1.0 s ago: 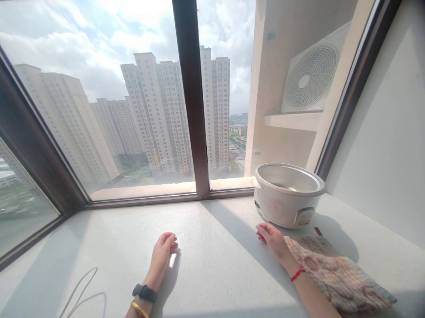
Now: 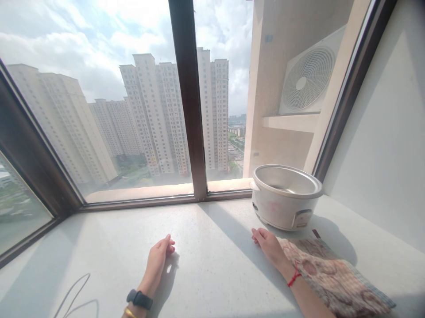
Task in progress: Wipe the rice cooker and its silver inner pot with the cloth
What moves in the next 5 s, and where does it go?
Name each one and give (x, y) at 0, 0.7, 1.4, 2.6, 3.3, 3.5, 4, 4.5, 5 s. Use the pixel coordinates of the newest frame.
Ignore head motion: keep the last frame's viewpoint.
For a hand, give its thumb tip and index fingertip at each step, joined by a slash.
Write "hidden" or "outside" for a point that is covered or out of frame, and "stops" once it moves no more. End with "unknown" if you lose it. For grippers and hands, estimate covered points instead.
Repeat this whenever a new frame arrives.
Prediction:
white rice cooker: (284, 205) (284, 205) (284, 205) (283, 206) (191, 222) (165, 223) (150, 221) (139, 220) (140, 219)
silver inner pot: (287, 182) (287, 182) (287, 182) (281, 182) (189, 195) (162, 197) (147, 197) (136, 195) (135, 195)
left hand: (173, 234)/(173, 245) (174, 237)/(173, 239) (182, 234)/(181, 239) (267, 185)/(260, 183) (160, 198)/(166, 203) (132, 201)/(139, 202) (117, 201)/(123, 200) (106, 195)/(114, 197) (174, 259)/(178, 261)
right hand: (252, 229)/(254, 240) (251, 232)/(250, 232) (254, 229)/(253, 229) (313, 180)/(304, 181) (231, 194)/(220, 187) (191, 203)/(190, 192) unknown

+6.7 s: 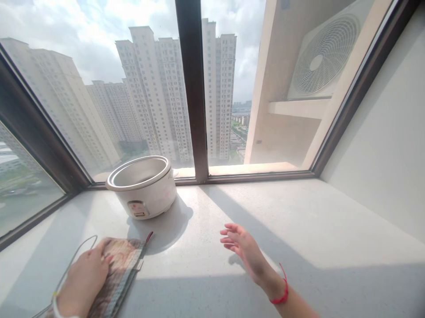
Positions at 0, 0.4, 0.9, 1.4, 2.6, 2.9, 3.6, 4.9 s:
pink patterned cloth: (112, 276) (109, 266) (122, 244) stops
left hand: (110, 247)/(108, 240) (162, 241)/(153, 234) (191, 216)/(192, 220) (172, 211)/(175, 219) (184, 218)/(185, 222) (185, 219)/(186, 223) (188, 221)/(189, 225) (190, 222)/(191, 227)
right hand: (228, 231)/(226, 227) (245, 215)/(246, 211) (251, 210)/(251, 213) (255, 209)/(252, 216) (250, 209)/(245, 219) (249, 210)/(245, 220) (248, 213)/(245, 221) (245, 215)/(243, 222)

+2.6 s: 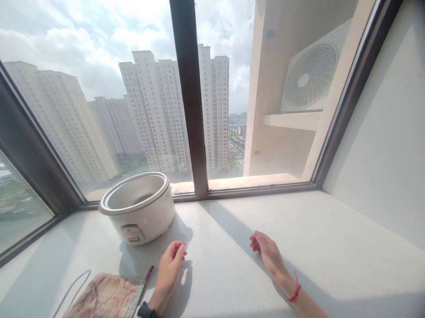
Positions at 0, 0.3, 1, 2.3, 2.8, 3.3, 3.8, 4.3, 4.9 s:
white rice cooker: (141, 217) (141, 217) (141, 217) (141, 217) (141, 217) (142, 218) (144, 219) (200, 218) (218, 220)
silver inner pot: (135, 193) (135, 193) (135, 193) (135, 193) (135, 193) (137, 193) (140, 195) (197, 193) (216, 194)
left hand: (184, 244)/(185, 247) (184, 244)/(185, 249) (188, 246)/(189, 251) (190, 248)/(191, 254) unknown
right hand: (255, 230)/(250, 241) (254, 231)/(250, 242) (252, 235)/(250, 244) (250, 237)/(248, 245) (191, 217)/(194, 213) unknown

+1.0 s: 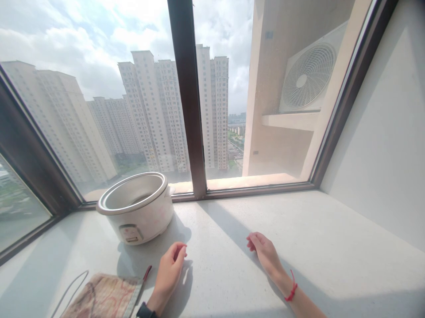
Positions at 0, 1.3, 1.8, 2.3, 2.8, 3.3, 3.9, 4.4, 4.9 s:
white rice cooker: (138, 217) (138, 217) (138, 217) (140, 218) (141, 218) (197, 218) (217, 220) stops
silver inner pot: (133, 193) (133, 193) (133, 193) (135, 193) (138, 195) (195, 192) (214, 194) stops
pink patterned cloth: (104, 299) (104, 299) (104, 299) (104, 299) (104, 299) (104, 299) (104, 299) (104, 299) (171, 306)
right hand: (250, 234)/(248, 243) (247, 237)/(246, 244) (189, 216)/(192, 213) unknown

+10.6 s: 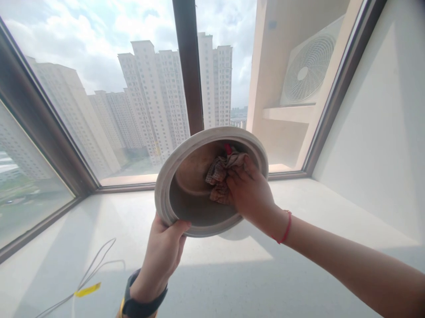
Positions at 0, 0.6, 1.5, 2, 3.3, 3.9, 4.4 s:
silver inner pot: (211, 183) (229, 232) (218, 255) hidden (229, 256) (231, 230) (228, 238)
pink patterned cloth: (226, 175) (210, 209) (231, 265) (257, 258) (245, 203) (257, 187) (275, 212)
left hand: (192, 222)/(180, 206) (200, 268)/(195, 247) (181, 273)/(180, 259) unknown
right hand: (227, 189)/(221, 182) (201, 254)/(189, 220) (235, 290)/(231, 288) (274, 257)/(268, 254) (249, 212)/(228, 194) (251, 193)/(241, 174) (261, 215)/(264, 196)

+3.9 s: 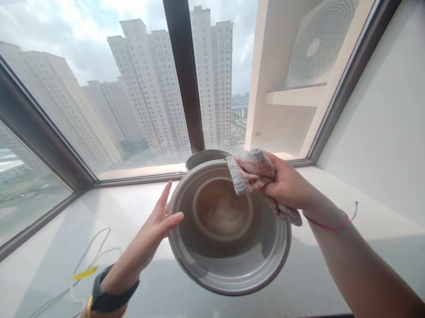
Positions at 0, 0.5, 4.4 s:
silver inner pot: (229, 227) (226, 234) (196, 222)
pink patterned cloth: (258, 179) (277, 206) (233, 232)
left hand: (189, 216)/(180, 190) (184, 226)/(176, 214) (165, 260)/(187, 237)
right hand: (251, 186)/(239, 165) (262, 209)/(265, 188) (213, 250)/(216, 209)

